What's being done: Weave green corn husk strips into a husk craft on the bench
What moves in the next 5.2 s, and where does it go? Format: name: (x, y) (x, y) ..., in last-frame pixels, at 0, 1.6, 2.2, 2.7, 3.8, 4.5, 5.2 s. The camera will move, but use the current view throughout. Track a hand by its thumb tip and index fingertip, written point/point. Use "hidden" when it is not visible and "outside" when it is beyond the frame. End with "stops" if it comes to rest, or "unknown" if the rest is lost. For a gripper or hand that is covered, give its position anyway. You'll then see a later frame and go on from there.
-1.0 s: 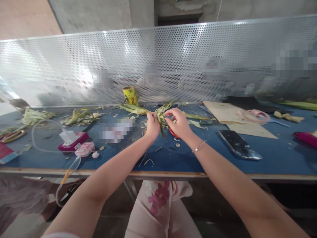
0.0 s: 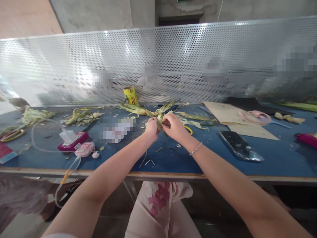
left hand: (160, 120)/(157, 120) (154, 115)/(154, 117) (152, 114)/(152, 116) (151, 114)/(151, 115) (157, 113)/(156, 116) stops

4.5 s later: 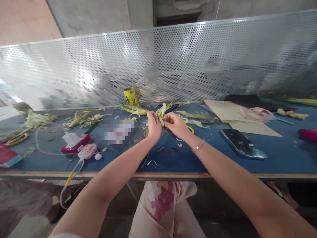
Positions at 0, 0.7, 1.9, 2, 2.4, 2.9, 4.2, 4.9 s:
woven green corn husk piece: (161, 118) (162, 118) (165, 121) (167, 122) (166, 121) (164, 119) (162, 117) (169, 121)
left hand: (156, 113)/(155, 116) (158, 115)/(156, 116) (158, 115)/(157, 116) (159, 115)/(159, 117) (158, 114)/(159, 117) (158, 114)/(158, 117) (160, 115)/(159, 118) (168, 124)/(167, 121)
right hand: (162, 122)/(164, 120) (161, 124)/(161, 123) (170, 112)/(173, 115) (172, 112)/(175, 114) (174, 114)/(176, 114) (162, 123)/(166, 115) (163, 123)/(167, 115) (170, 114)/(170, 112)

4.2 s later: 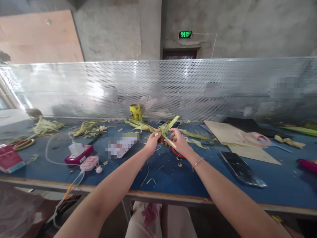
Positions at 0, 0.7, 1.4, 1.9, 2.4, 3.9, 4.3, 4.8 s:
woven green corn husk piece: (165, 135) (171, 139) (171, 143) (161, 138) (164, 140) (169, 137) (169, 138) (170, 140)
left hand: (163, 133)/(162, 136) (170, 142)/(169, 139) (172, 142)/(169, 139) (163, 134)/(162, 131) (171, 139)/(169, 135) (164, 139)/(166, 131) (168, 136)/(168, 130) (170, 137)/(166, 141)
right hand: (166, 140)/(170, 133) (173, 133)/(173, 130) (170, 137)/(170, 135) (183, 129)/(178, 127) (166, 148)/(161, 132) (178, 135)/(177, 141) (177, 137)/(176, 143) (175, 138)/(173, 141)

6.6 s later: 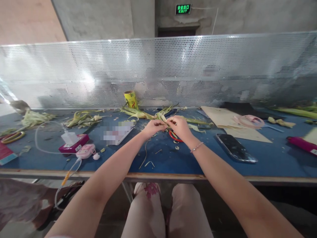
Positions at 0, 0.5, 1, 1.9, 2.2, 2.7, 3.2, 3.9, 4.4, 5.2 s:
woven green corn husk piece: (164, 122) (163, 124) (163, 125) (165, 124) (166, 125) (168, 126) (169, 128) (167, 126) stops
left hand: (168, 128)/(167, 128) (162, 121)/(157, 124) (163, 121)/(158, 125) (170, 125)/(166, 126) (169, 123)/(165, 125) (169, 123)/(166, 126) (170, 129)/(169, 129) (169, 126)/(166, 127) (166, 126)/(165, 127) (166, 124)/(164, 122)
right hand: (166, 121)/(166, 124) (169, 121)/(171, 120) (166, 123)/(167, 127) (165, 123)/(169, 126) (166, 121)/(170, 125) (169, 115)/(169, 121) (166, 119)/(167, 121) (166, 124)/(165, 121) (166, 123)/(169, 126) (167, 119)/(174, 125)

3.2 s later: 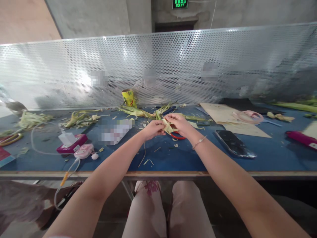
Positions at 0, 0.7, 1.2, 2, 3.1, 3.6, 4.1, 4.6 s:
woven green corn husk piece: (167, 126) (165, 124) (166, 125) (166, 123) (164, 121) (163, 121) (164, 121) (170, 120)
left hand: (169, 127)/(168, 127) (168, 124)/(164, 125) (165, 124)/(164, 125) (164, 122)/(162, 120) (163, 118)/(161, 121) (162, 119)/(159, 121) (158, 117)/(160, 119) (164, 119)/(165, 121)
right hand: (165, 117)/(165, 119) (164, 122)/(163, 119) (164, 121)/(168, 124) (166, 116)/(173, 123) (164, 116)/(167, 122) (165, 113)/(164, 119) (168, 112)/(168, 117) (178, 108)/(175, 115)

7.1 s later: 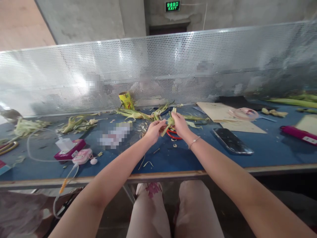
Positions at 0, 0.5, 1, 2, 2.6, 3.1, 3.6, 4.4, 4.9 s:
woven green corn husk piece: (169, 123) (167, 121) (164, 121) (166, 121) (165, 120) (163, 119) (165, 120) (167, 121) (168, 122)
left hand: (166, 118)/(165, 124) (165, 122)/(164, 129) (158, 120)/(161, 124) (162, 117)/(161, 123) (162, 117)/(161, 122) unknown
right hand: (171, 111)/(171, 117) (167, 115)/(170, 122) (164, 118)/(163, 119) unknown

